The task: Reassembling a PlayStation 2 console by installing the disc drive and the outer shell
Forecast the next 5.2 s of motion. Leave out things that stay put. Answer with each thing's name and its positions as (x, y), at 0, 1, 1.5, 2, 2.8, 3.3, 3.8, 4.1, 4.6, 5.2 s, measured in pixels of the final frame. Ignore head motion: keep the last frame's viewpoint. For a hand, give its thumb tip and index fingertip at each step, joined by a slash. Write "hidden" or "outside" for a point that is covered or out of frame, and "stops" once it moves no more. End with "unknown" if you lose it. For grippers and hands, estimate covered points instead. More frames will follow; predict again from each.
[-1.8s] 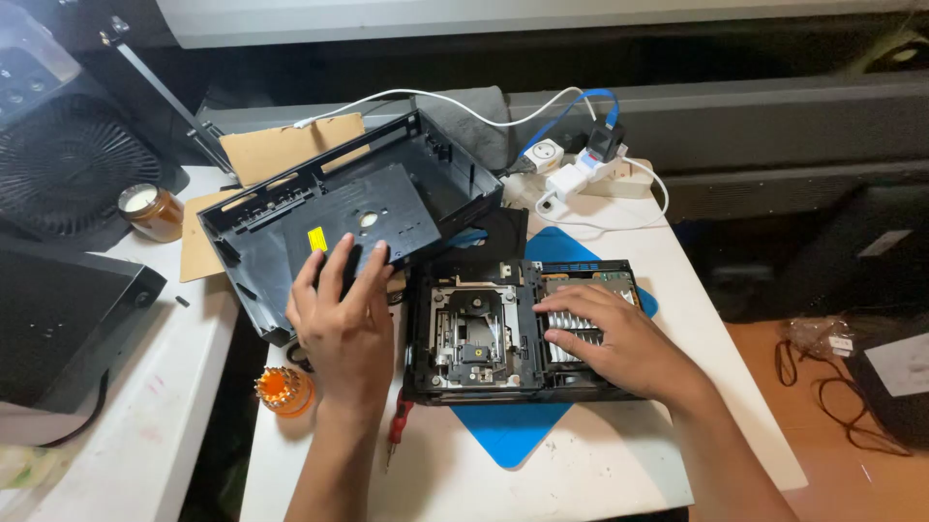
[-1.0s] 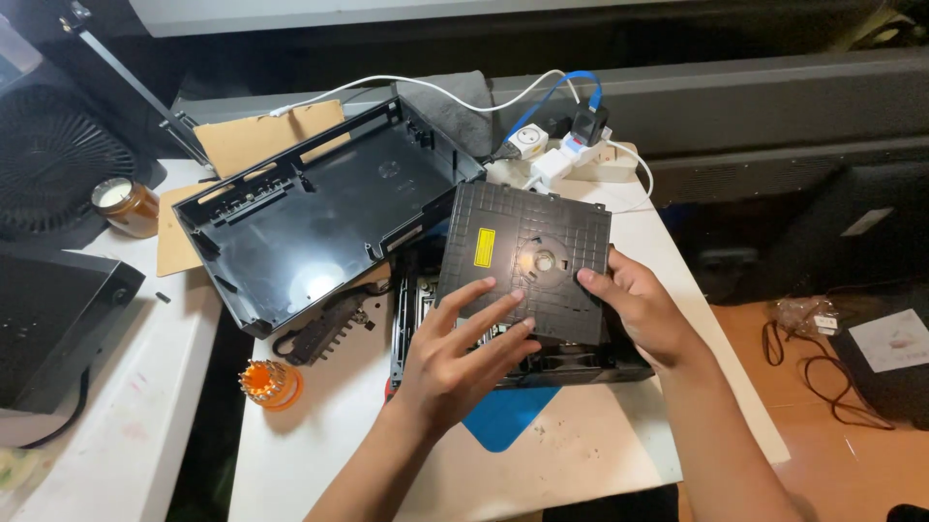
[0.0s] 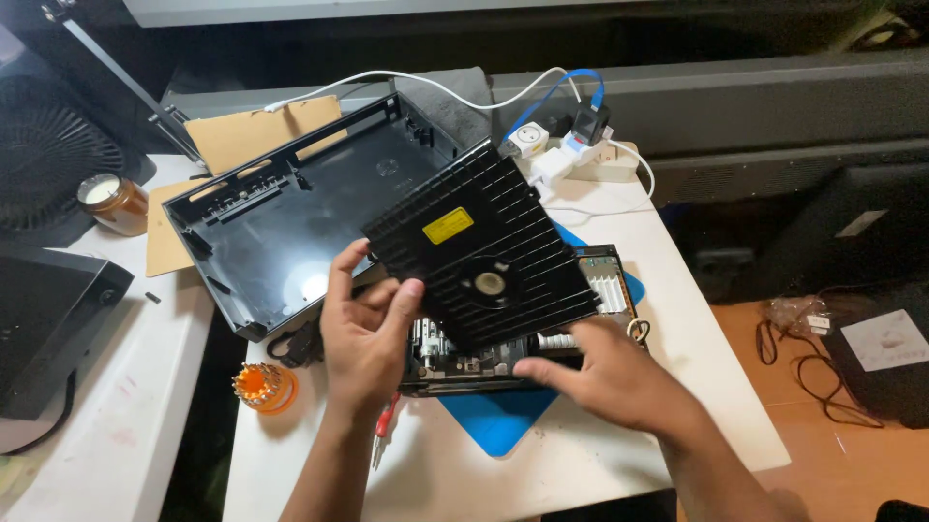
black disc drive cover with yellow label: (482, 249) (368, 255) (427, 306) (416, 345) (453, 397) (460, 400) (461, 397) (457, 402) (454, 432) (353, 294)
black disc tray: (474, 223) (474, 223) (474, 223) (474, 223) (471, 224) (471, 224) (494, 205) (574, 196) (617, 210) (601, 261)
left hand: (414, 286)/(372, 246) (304, 277)/(303, 255) (361, 282)/(376, 268) (363, 296)/(375, 278) (423, 340)/(441, 316) (441, 329)/(451, 305) (442, 329)/(448, 297) (439, 318)/(445, 295) (434, 320)/(440, 317) (236, 239)/(305, 271)
right hand: (522, 368)/(546, 357) (531, 388)/(528, 362) (531, 387)/(529, 355) (537, 394)/(536, 359) (499, 226)/(511, 201) (509, 228)/(517, 210) (522, 195)/(534, 183) (618, 201)/(617, 173) (653, 247)/(672, 210) (643, 295)/(661, 264)

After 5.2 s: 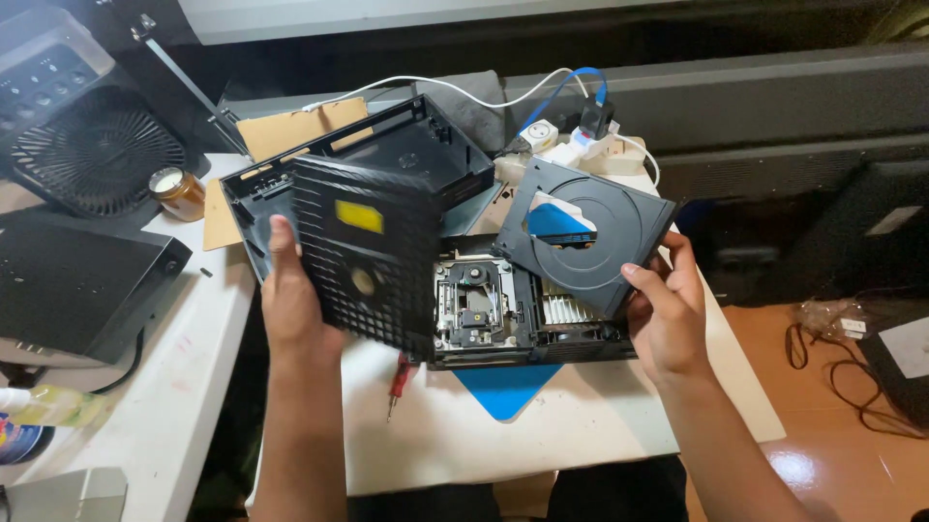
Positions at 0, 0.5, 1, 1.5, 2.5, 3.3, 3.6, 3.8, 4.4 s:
black disc drive cover with yellow label: (367, 257) (326, 189) (349, 207) stops
black disc tray: (584, 232) (561, 238) (563, 225) (537, 247) (442, 329) (464, 346) (478, 359) (500, 374) (564, 267)
open PlayStation 2 chassis with silver heatsink: (525, 302) (525, 302) (525, 302) (525, 302) (524, 301) (563, 319) stops
left hand: (273, 209)/(328, 239) (326, 200)/(322, 209) (383, 254)/(400, 268) (454, 257)/(439, 234) (384, 277)/(390, 259) (414, 277)/(424, 264) (442, 283)/(451, 295) (474, 303)/(476, 320) (444, 293)/(459, 259)
right hand: (630, 268)/(647, 240) (605, 281)/(624, 252) (602, 292)/(628, 254) (575, 326)/(600, 286) (537, 366)/(514, 337) (601, 368)/(594, 350) (626, 379)/(599, 338) (617, 351)/(607, 300) (622, 300)/(634, 273)

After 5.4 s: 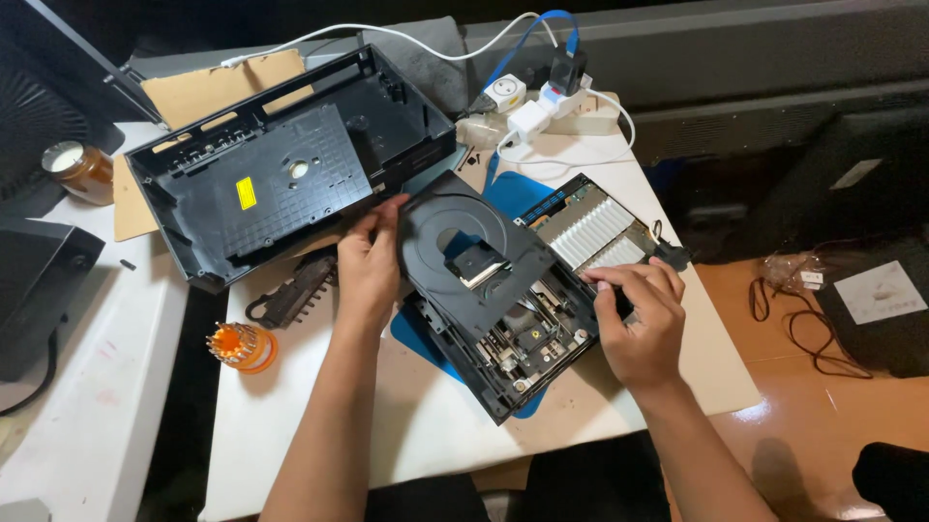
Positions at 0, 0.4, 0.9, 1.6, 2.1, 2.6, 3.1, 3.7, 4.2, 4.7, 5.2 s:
black disc tray: (467, 251) (460, 213) (470, 223) (471, 251) (471, 255) (463, 242) (473, 260) (505, 306) (509, 308) (513, 310) (495, 287)
left hand: (393, 210)/(406, 200) (374, 211)/(377, 208) (392, 210)/(395, 202) (399, 214)/(405, 198) (418, 224)/(405, 200) (406, 212)/(393, 200) (440, 232)/(412, 204) (473, 286)/(442, 250) (474, 282)/(450, 242) (479, 280)/(469, 243) (442, 247)/(437, 220)
right hand: (602, 281)/(586, 277) (579, 295)/(580, 283) (586, 291)/(579, 288) (635, 285)/(601, 279) (573, 305)/(561, 289) (556, 292)/(545, 270) (549, 293)/(552, 283) (576, 307)/(554, 298) (639, 299)/(605, 296) (594, 347)/(592, 317) (592, 349)/(584, 322)

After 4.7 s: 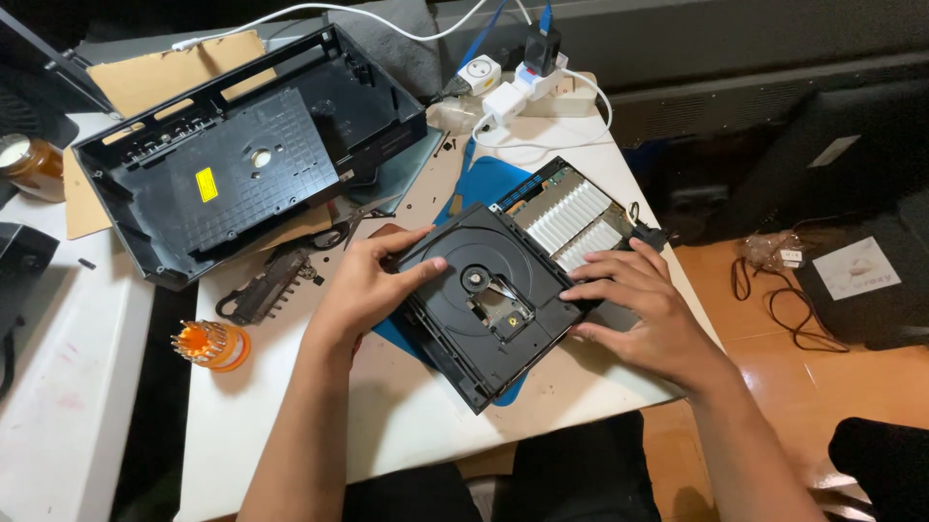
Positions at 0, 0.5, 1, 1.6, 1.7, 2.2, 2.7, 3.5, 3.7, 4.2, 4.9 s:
black disc tray: (489, 297) (471, 274) (471, 275) (446, 236) (444, 237) (446, 218) (446, 222) (445, 234) (444, 237) (460, 231) (445, 240)
left hand: (453, 268)/(443, 230) (415, 234)/(409, 207) (424, 235)/(412, 206) (373, 206)/(367, 185) (369, 205)/(365, 184) (371, 207)/(357, 185) (376, 214)/(361, 189) (367, 216)/(364, 191) (362, 217)/(360, 194) (376, 218)/(374, 191) (367, 211)/(365, 196)
right hand: (571, 332)/(568, 302) (569, 334)/(560, 307) (569, 333)/(559, 298) (556, 357)/(555, 304) (538, 354)/(541, 310) (449, 368)/(448, 347) (445, 378)/(486, 382) (500, 311)/(499, 290) (499, 316)/(496, 292) (520, 310)/(549, 255) (505, 312)/(499, 296)

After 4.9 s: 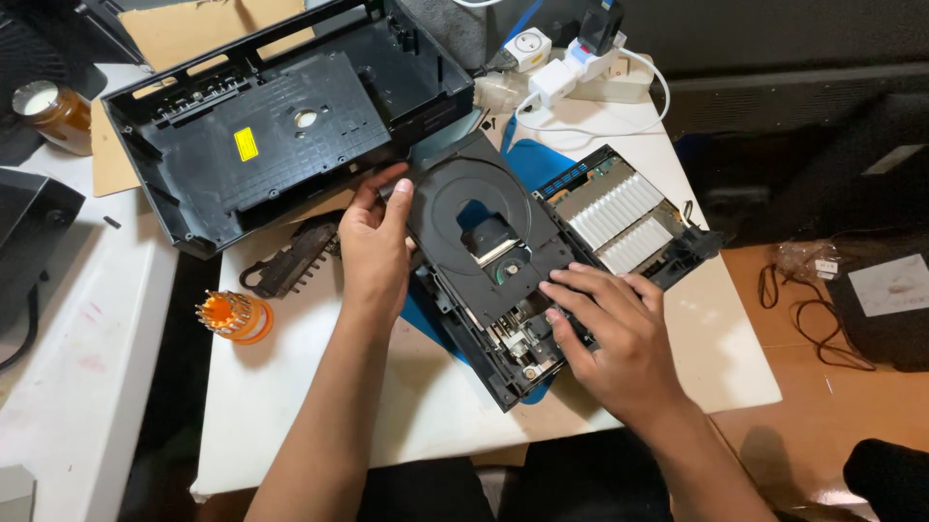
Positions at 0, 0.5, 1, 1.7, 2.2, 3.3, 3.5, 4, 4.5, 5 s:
black disc tray: (485, 228) (494, 245) (510, 276) (523, 288) (518, 286) (509, 314) stops
open PlayStation 2 chassis with silver heatsink: (559, 271) (559, 271) (559, 271) (564, 273) (563, 280) (575, 304) (580, 303) (577, 301) (570, 301) (567, 298)
left hand: (403, 190)/(401, 173) (445, 211)/(419, 190) (470, 241)/(452, 205) (479, 254)/(458, 230) (479, 233)/(460, 200) (480, 246)/(475, 235) (482, 252)/(479, 219) (471, 235)/(479, 217) (468, 239)/(474, 221) (447, 238)/(454, 223)
right hand: (546, 310)/(540, 293) (554, 311)/(546, 291) (554, 321)/(567, 324) (711, 248)/(719, 217) (685, 254)/(698, 220) (669, 239)/(654, 232) (599, 236)/(562, 234) (597, 233)/(565, 234) (590, 242)/(566, 243) (557, 245)/(542, 207)

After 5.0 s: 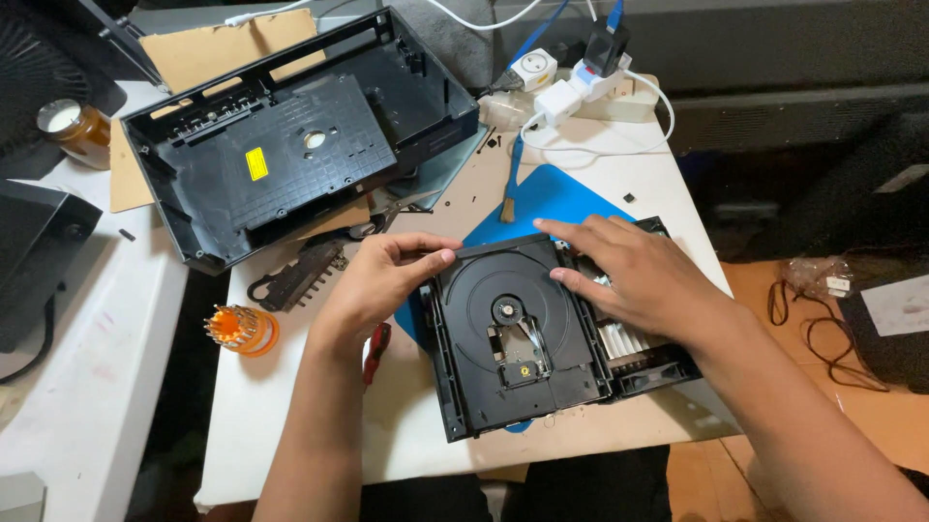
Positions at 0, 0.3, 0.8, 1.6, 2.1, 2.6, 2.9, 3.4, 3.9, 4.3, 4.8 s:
black disc tray: (514, 334) (513, 336) (511, 335) (513, 334) (509, 336) (511, 333) (509, 319) (512, 321) (510, 321) (508, 312) (512, 328)
left hand: (449, 260)/(457, 244) (452, 261)/(452, 246) (449, 262)/(456, 242) (441, 311)/(444, 279) (444, 319)/(433, 281) (445, 358)/(429, 276) (443, 356)/(429, 277) (443, 351)/(431, 280) (442, 351)/(437, 278) (436, 354)/(435, 274) (437, 352)/(438, 270)
right hand: (558, 270)/(543, 232) (556, 273)/(542, 239) (556, 271)/(545, 234) (557, 274)/(548, 236) (481, 288)/(467, 251) (444, 295)/(442, 256) (444, 281)/(439, 242) (436, 300)/(419, 248) (442, 301)/(430, 249) (445, 293)/(433, 242) (445, 309)/(440, 263)

